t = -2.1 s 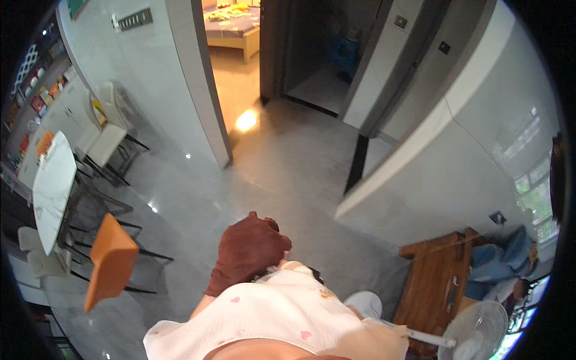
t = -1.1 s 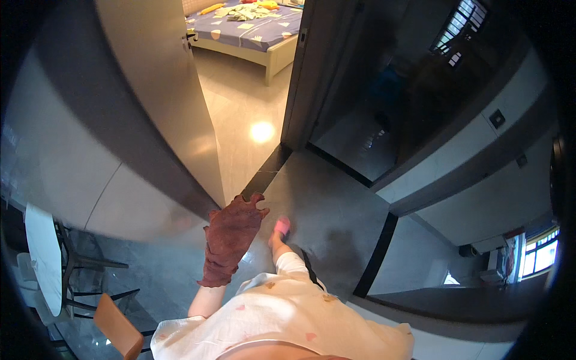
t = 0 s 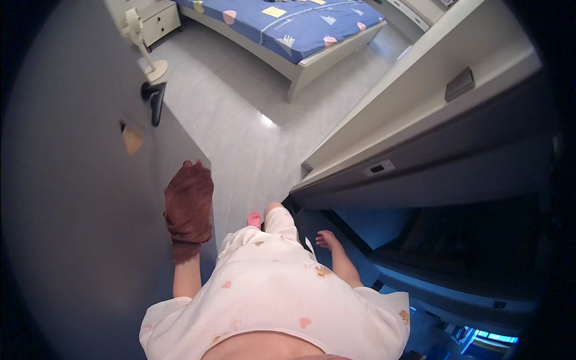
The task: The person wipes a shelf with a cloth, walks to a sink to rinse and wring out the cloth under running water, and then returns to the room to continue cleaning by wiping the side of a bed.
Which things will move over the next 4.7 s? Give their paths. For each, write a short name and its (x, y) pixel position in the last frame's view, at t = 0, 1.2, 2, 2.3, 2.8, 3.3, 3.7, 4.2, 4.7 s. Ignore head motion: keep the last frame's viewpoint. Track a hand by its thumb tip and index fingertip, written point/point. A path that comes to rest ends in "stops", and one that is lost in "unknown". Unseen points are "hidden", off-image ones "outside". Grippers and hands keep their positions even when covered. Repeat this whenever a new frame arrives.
brown cleaning cloth: (190, 209) (297, 55) (353, 46) (368, 36) (385, 33) (394, 28) (407, 44) (402, 35) (392, 44)
left hand: (196, 180)/(204, 167) (315, 61)/(320, 61) (369, 43)/(370, 44) (375, 30)/(375, 32) (391, 25)/(391, 27) (394, 21)/(396, 19) (373, 35)/(368, 37) (368, 29)/(366, 25) (371, 30)/(371, 26)
right hand: (321, 234)/(319, 236) (320, 145)/(316, 150) (366, 60)/(360, 59) (382, 49)/(379, 43) (383, 38)/(381, 37) (402, 40)/(402, 40) (404, 41)/(404, 41) (402, 35)/(402, 36) (388, 41)/(389, 43)

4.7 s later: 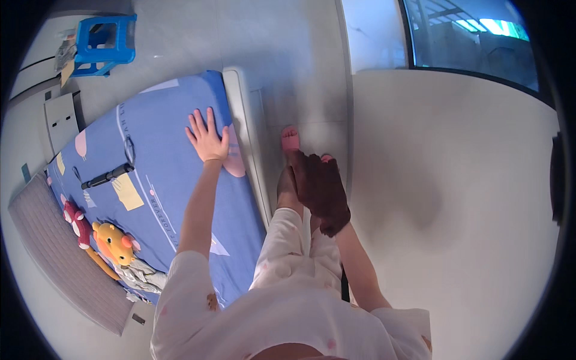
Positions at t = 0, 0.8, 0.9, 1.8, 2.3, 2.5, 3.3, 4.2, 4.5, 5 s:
brown cleaning cloth: (320, 189) (260, 136) (261, 132) (260, 122) (259, 135) (261, 148) (267, 193) (276, 252) (276, 263) (277, 272)
left hand: (228, 128)/(210, 110) (209, 133)/(191, 113) (211, 133)/(193, 113) (206, 136)/(191, 115) (205, 131)/(193, 109) (202, 126)/(191, 105) (236, 188)/(228, 176) (243, 263)/(231, 257) (240, 259)/(230, 254) (267, 290)/(266, 288)
right hand: (302, 172)/(308, 166) (256, 133)/(261, 122) (262, 121)/(265, 113) (257, 111)/(264, 100) (260, 123)/(261, 109) (263, 140)/(264, 126) (267, 198)/(266, 190) (275, 256)/(273, 251) (280, 262)/(279, 256) (279, 273)/(277, 268)

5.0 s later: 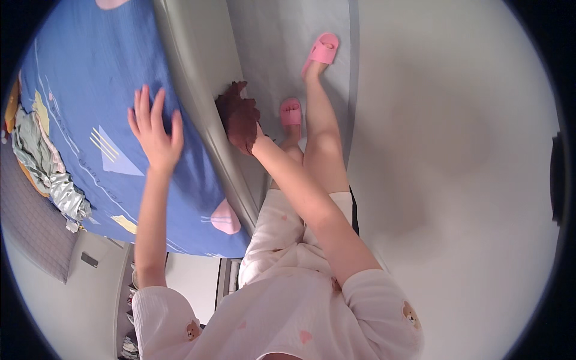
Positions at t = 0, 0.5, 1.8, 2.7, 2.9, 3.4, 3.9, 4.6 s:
brown cleaning cloth: (239, 118) (258, 159) (313, 218) (323, 224) (312, 220) (305, 213) (262, 187) (256, 160)
left hand: (175, 111)/(160, 89) (230, 216)/(213, 205) (235, 233)/(219, 228) (235, 232)/(221, 227) (233, 234)/(219, 230) (190, 209)/(174, 206) (187, 217)/(171, 211) (194, 232)/(173, 223)
right hand: (242, 120)/(239, 109) (256, 162)/(253, 151) (304, 227)/(301, 218) (307, 227)/(307, 219) (300, 223)/(299, 217) (292, 206)/(290, 202) (271, 176)/(270, 169) (254, 171)/(253, 163)

